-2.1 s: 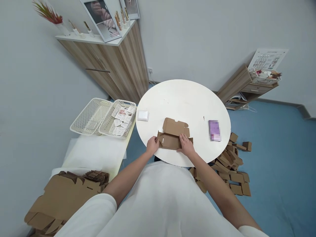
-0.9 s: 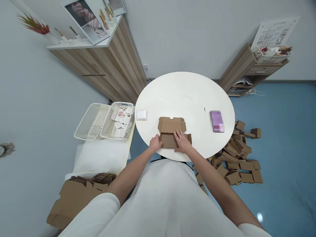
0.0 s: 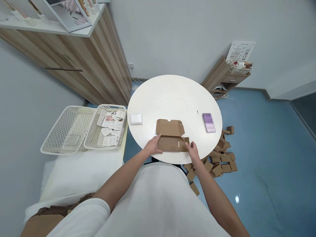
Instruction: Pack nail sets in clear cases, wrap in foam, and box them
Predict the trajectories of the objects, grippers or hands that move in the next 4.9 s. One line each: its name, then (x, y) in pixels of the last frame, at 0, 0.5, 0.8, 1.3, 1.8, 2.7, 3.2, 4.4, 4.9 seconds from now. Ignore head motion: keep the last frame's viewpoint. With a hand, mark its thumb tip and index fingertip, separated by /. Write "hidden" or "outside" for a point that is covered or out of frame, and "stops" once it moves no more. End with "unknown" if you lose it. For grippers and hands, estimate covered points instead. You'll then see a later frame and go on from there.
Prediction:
brown cardboard mailer box: (170, 136) (171, 136) (171, 136) (176, 134) (177, 130) (181, 124) (185, 122) stops
white foam-wrapped packet: (136, 118) (136, 118) (136, 118) (136, 118) (136, 118) (136, 118) (136, 118) (139, 123) (164, 123)
left hand: (162, 154)/(161, 134) (164, 154)/(162, 135) (165, 155)/(163, 136) (173, 153)/(168, 134) (176, 146)/(169, 138) (179, 141)/(172, 131) (154, 133)/(147, 130) (136, 126)/(134, 124) (160, 127)/(157, 123)
right hand: (186, 143)/(192, 139) (183, 142)/(181, 141) (181, 144)/(182, 143) (186, 143)/(187, 141) (189, 142)/(189, 135) (193, 136)/(194, 130) (182, 134)/(180, 129) (143, 126)/(145, 123) (169, 128)/(171, 125)

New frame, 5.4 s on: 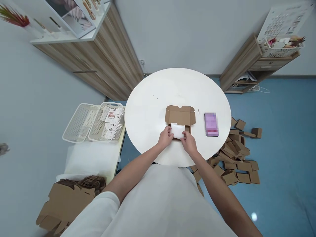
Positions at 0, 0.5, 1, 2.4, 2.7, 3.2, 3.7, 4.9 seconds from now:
brown cardboard mailer box: (180, 120) (180, 120) (180, 120) (178, 124) (178, 131) (177, 137) stops
left hand: (172, 135)/(172, 130) (173, 140)/(174, 132) (172, 140)/(173, 135) (156, 116)/(166, 119) (153, 119)/(165, 122) (169, 137)/(168, 132) (167, 142)/(165, 131) (169, 148)/(166, 134)
right hand: (182, 139)/(182, 134) (183, 139)/(180, 136) (180, 142)/(179, 136) (199, 120)/(189, 117) (203, 124)/(190, 123) (187, 139)/(185, 134) (188, 145)/(187, 138) (185, 144)/(188, 134)

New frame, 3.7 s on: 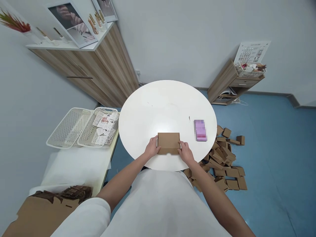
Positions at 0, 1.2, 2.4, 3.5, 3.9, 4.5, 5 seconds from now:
left hand: (160, 147)/(158, 136) (162, 151)/(160, 139) (158, 141)/(158, 135) (158, 141)/(157, 137) (157, 144)/(157, 138) (158, 150)/(154, 145) (158, 151)/(154, 147)
right hand: (180, 150)/(178, 143) (177, 148)/(179, 139) (178, 134)/(178, 140) (179, 141)/(178, 136) (179, 144)/(178, 138) (175, 153)/(177, 145) (174, 152)/(177, 146)

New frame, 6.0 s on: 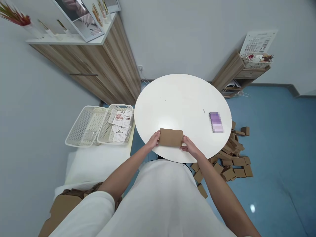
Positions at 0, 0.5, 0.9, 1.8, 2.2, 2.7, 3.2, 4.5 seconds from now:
brown cardboard mailer box: (171, 138) (172, 138) (185, 137) (280, 156) hidden hidden hidden hidden
left hand: (160, 133)/(162, 131) (162, 141)/(162, 129) (175, 141)/(175, 130) (267, 157)/(260, 143) (224, 147)/(220, 142) (162, 148)/(160, 144) (150, 165)/(146, 161) (113, 139)/(111, 133)
right hand: (185, 137)/(182, 135) (184, 142)/(185, 136) (197, 144)/(198, 136) (285, 169)/(292, 171) (252, 155)/(249, 150) (185, 141)/(182, 138) (165, 146)/(164, 144) (120, 136)/(117, 133)

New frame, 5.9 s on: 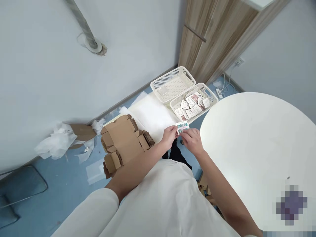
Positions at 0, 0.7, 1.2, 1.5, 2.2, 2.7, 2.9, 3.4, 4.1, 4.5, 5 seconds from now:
card of teal press-on nails: (182, 127) (200, 168) (237, 190) (260, 198) (266, 201) (267, 200) (270, 204) (272, 199) (234, 164) (211, 142) (207, 140)
left hand: (179, 125)/(181, 129) (197, 165)/(198, 168) (232, 181)/(231, 170) (255, 198)/(251, 189) (270, 194)/(262, 181) (273, 194)/(267, 189) (269, 200)/(262, 196) (269, 201)/(260, 197) (232, 170)/(234, 155) (207, 145)/(209, 136) (204, 145)/(204, 133)
right hand: (182, 137)/(179, 135) (213, 175)/(209, 165) (251, 206)/(252, 192) (274, 212)/(273, 197) (284, 213)/(273, 197) (283, 212)/(272, 203) (289, 212)/(277, 202) (273, 213)/(286, 200) (237, 175)/(242, 162) (212, 149)/(218, 140) (207, 147)/(214, 140)

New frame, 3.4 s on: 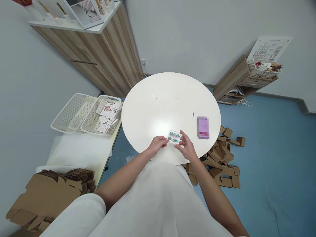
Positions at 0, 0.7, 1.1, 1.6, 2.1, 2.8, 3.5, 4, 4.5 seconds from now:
card of teal press-on nails: (174, 138) (150, 134) (134, 132) (134, 132) (132, 127) (132, 123) stops
left hand: (169, 141)/(167, 143) (147, 140)/(145, 129) (132, 137)/(131, 129) (132, 138)/(130, 129) (130, 134)/(129, 125) (130, 133)/(128, 124) (127, 141)/(127, 136) (113, 156)/(113, 152) (89, 165)/(90, 160)
right hand: (175, 146)/(181, 131) (153, 141)/(155, 129) (135, 137)/(139, 126) (133, 138)/(140, 128) (131, 132)/(138, 124) (129, 131)/(137, 122) (137, 143)/(141, 136) (128, 144)/(130, 142) (93, 153)/(99, 149)

